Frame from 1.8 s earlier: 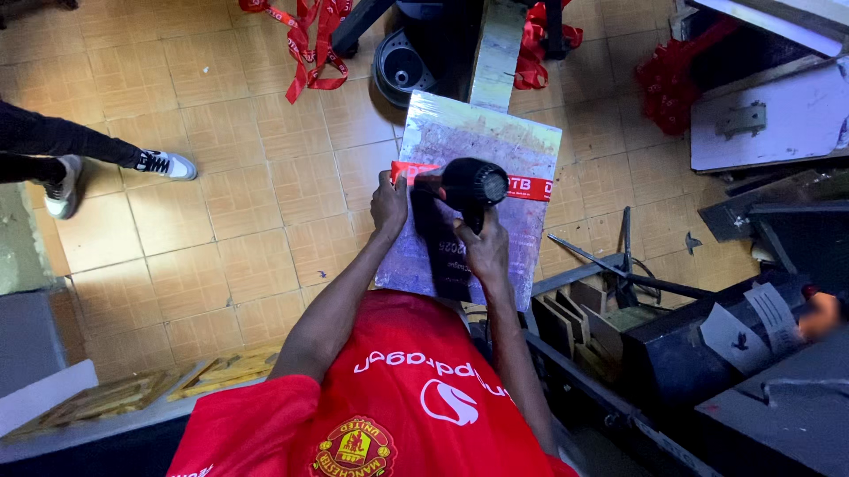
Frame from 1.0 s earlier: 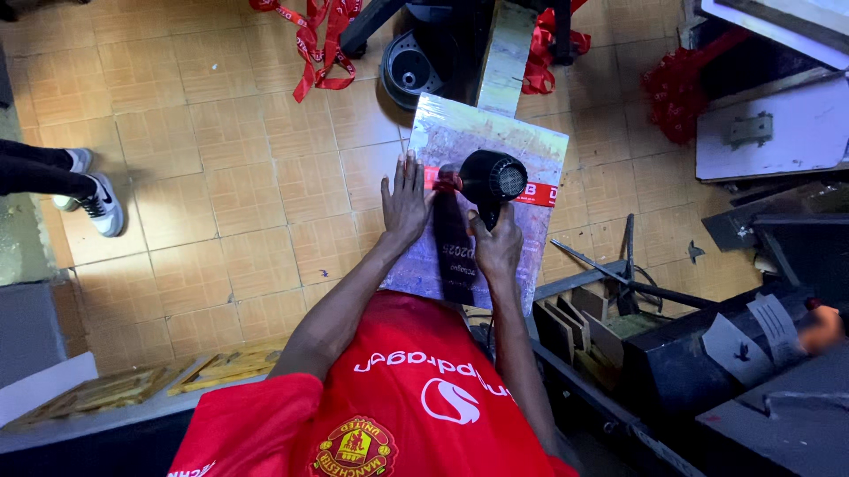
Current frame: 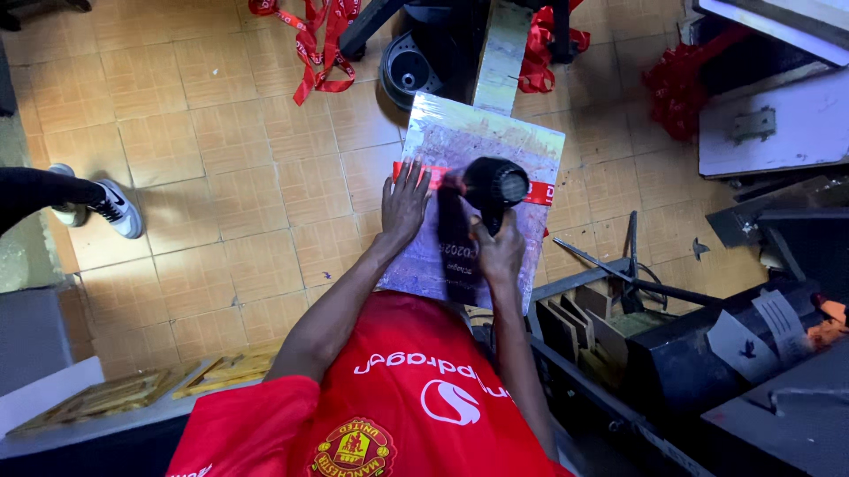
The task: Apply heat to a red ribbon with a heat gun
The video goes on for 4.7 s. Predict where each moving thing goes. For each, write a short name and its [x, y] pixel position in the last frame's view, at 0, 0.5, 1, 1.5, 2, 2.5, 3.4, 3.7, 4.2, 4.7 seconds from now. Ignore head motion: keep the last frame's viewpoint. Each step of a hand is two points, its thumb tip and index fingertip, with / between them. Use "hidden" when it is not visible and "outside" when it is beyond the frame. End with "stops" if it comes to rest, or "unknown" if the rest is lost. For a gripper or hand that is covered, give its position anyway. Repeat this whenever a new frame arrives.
black heat gun: [495, 187] [466, 189] [515, 191] [469, 187] [504, 189] [498, 190] [455, 177] [486, 184] [473, 181] [474, 185]
left hand: [431, 193]/[431, 171] [421, 192]/[425, 171] [428, 189]/[416, 166] [400, 174]/[394, 175] [397, 174]/[393, 175] [405, 174]/[393, 171] [404, 173]/[396, 172] [393, 166]/[389, 169] [375, 170]/[372, 170] [385, 178]/[364, 165]
right hand: [477, 219]/[492, 216] [453, 221]/[470, 214] [496, 222]/[512, 220] [454, 218]/[469, 212] [485, 220]/[502, 216] [478, 222]/[493, 216] [445, 211]/[459, 202] [468, 216]/[483, 209] [459, 213]/[475, 205] [460, 215]/[475, 207]

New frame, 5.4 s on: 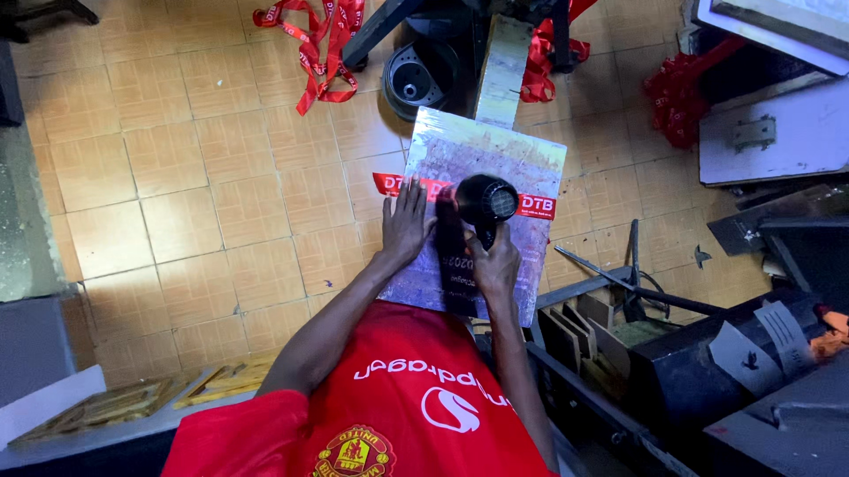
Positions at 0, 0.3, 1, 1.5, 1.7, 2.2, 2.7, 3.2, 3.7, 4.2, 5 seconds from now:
black heat gun: [486, 203] [481, 207] [479, 189] [476, 193] [502, 202] [475, 203] [511, 209] [499, 206] [482, 199] [483, 201] [497, 205]
left hand: [435, 218]/[427, 187] [439, 222]/[425, 187] [438, 220]/[425, 187] [436, 219]/[424, 186] [438, 220]/[425, 186] [410, 184]/[380, 172] [406, 183]/[388, 182] [389, 180]/[375, 181] [378, 177]/[363, 177] [374, 179]/[360, 179] [435, 200]/[440, 168]
right hand: [472, 234]/[487, 229] [471, 238]/[485, 232] [467, 221]/[482, 215] [466, 225]/[483, 214] [488, 232]/[502, 229] [465, 232]/[480, 228] [494, 237]/[509, 238] [484, 237]/[498, 233] [470, 229]/[485, 222] [471, 232]/[485, 223] [480, 233]/[496, 230]

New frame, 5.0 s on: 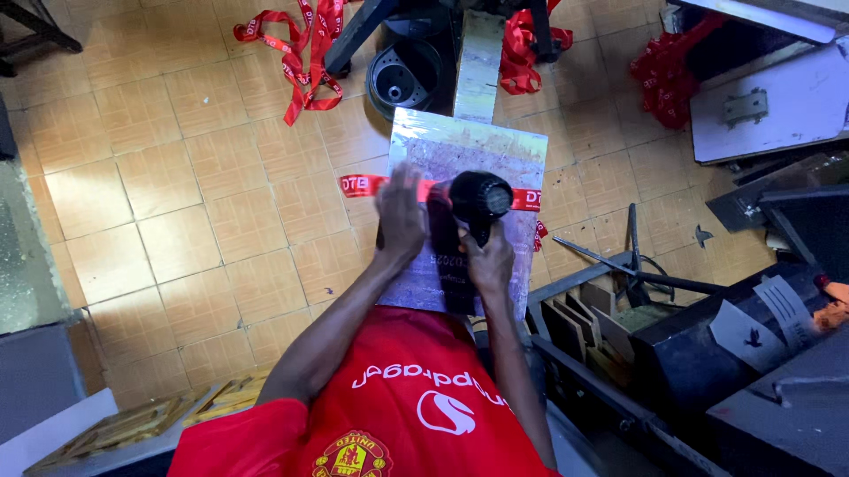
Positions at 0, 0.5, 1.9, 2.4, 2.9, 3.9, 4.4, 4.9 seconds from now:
black heat gun: [480, 200] [518, 204] [513, 208] [507, 199] [505, 199] [486, 201] [455, 191] [483, 195]
red ribbon with white DTB print: [439, 192] [448, 192] [458, 192] [456, 192] [458, 194] [458, 192] [457, 192] [447, 191]
left hand: [418, 199]/[420, 167] [448, 236]/[431, 193] [448, 233]/[430, 193] [447, 232]/[430, 193] [461, 230]/[455, 195] [449, 224]/[429, 187] [398, 192]/[375, 168] [391, 177]/[381, 199]
right hand: [465, 229]/[482, 225] [498, 233]/[514, 232] [496, 235]/[510, 233] [492, 228]/[507, 228] [491, 227]/[508, 222] [474, 230]/[489, 227] [448, 224]/[467, 216] [472, 225]/[487, 222]

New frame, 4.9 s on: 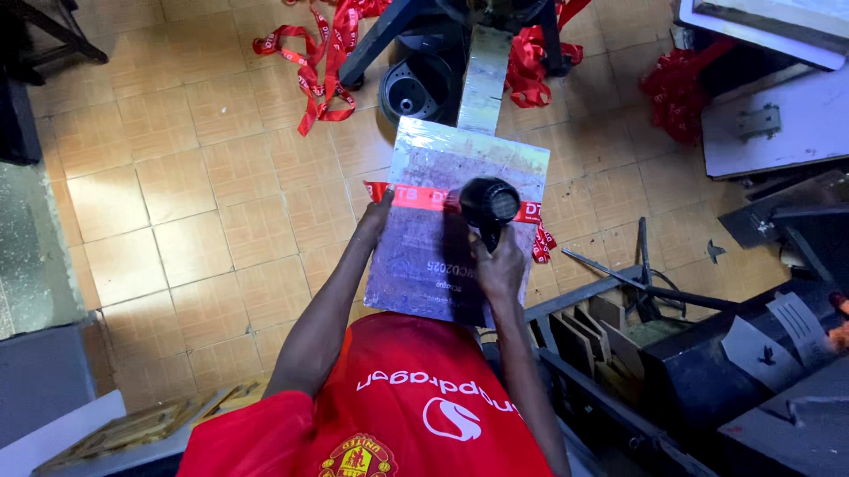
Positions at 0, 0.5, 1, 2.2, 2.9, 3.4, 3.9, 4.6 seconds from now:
black heat gun: [488, 205] [482, 213] [491, 217] [464, 207] [488, 208] [524, 215] [479, 209] [505, 218]
red ribbon with white DTB print: [454, 201] [438, 201] [451, 202] [432, 197] [455, 201] [452, 200] [465, 202] [467, 203]
left hand: [399, 187]/[389, 209] [392, 193]/[387, 202] [408, 198]/[394, 207] [349, 183]/[347, 186] [387, 198]/[355, 177] [441, 229]/[419, 193] [441, 224]/[437, 197] [464, 233]/[456, 201]
right hand: [477, 235]/[492, 232] [470, 241]/[485, 236] [476, 246]/[493, 239] [453, 237]/[473, 228] [474, 238]/[489, 235] [505, 242]/[523, 239] [468, 238]/[487, 235] [487, 242]/[506, 243]

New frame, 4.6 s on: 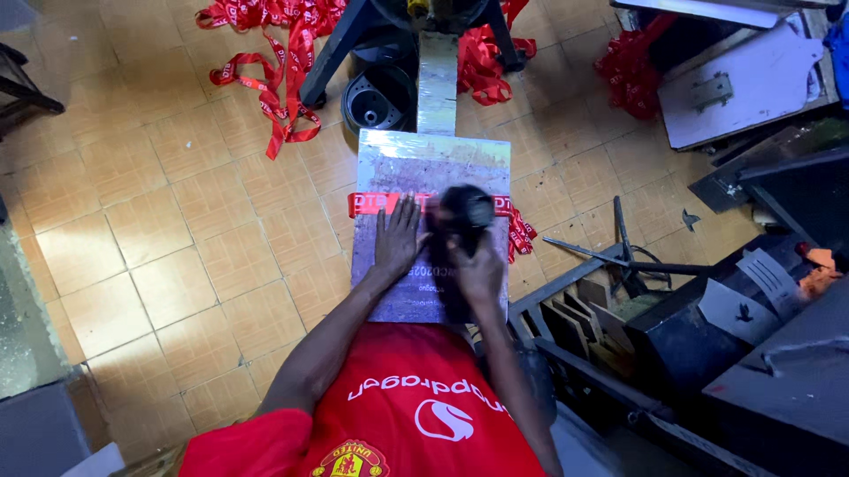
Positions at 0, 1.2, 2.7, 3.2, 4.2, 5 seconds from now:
black heat gun: [466, 213] [507, 207] [463, 212] [475, 212] [501, 215] [457, 220]
red ribbon with white DTB print: [431, 204] [429, 206] [419, 205] [404, 205] [431, 209] [429, 210]
left hand: [432, 234]/[420, 204] [411, 226]/[398, 200] [361, 195]/[340, 198] [308, 193]/[297, 195] [439, 246]/[427, 213] [415, 228]/[395, 197]
right hand: [450, 240]/[471, 238] [486, 236]/[503, 238] [454, 242]/[470, 232] [462, 239]/[475, 235] [484, 244]/[501, 240] [446, 249]/[466, 242]

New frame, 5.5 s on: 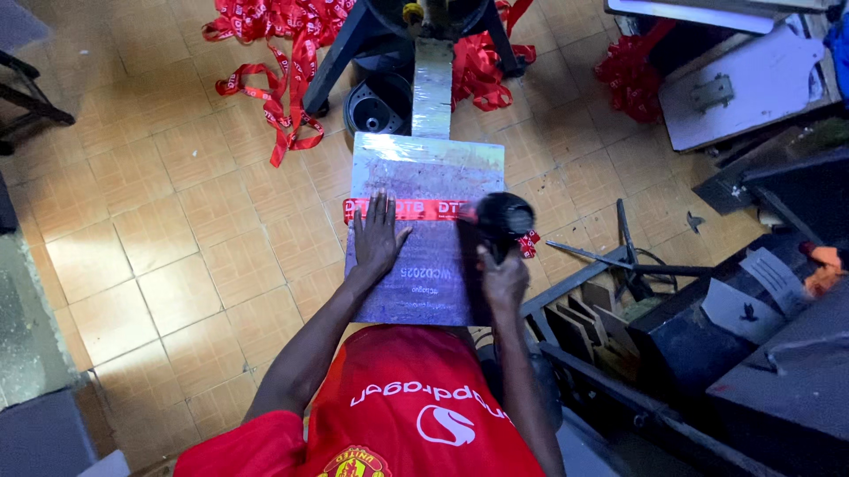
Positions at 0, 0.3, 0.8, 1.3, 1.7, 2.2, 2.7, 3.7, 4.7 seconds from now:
black heat gun: [504, 220] [440, 221] [427, 217] [426, 216] [426, 214] [394, 214] [388, 214] [458, 215] [474, 223]
red ribbon with white DTB print: [428, 209] [428, 211] [428, 211] [421, 212] [406, 210] [411, 213] [416, 212] stops
left hand: [411, 228]/[393, 199] [407, 232]/[393, 200] [375, 210]/[342, 190] [361, 208]/[361, 212] [351, 212]/[347, 221] [348, 214]/[344, 223] [347, 213]/[346, 223] [354, 212]/[351, 224] [334, 222]/[311, 216]
right hand: [485, 248]/[502, 250] [433, 250]/[453, 238] [419, 247]/[434, 241] [421, 244]/[437, 240] [418, 243]/[434, 239] [391, 244]/[406, 239] [388, 244]/[405, 238] [449, 243]/[465, 239] [461, 248]/[480, 233]

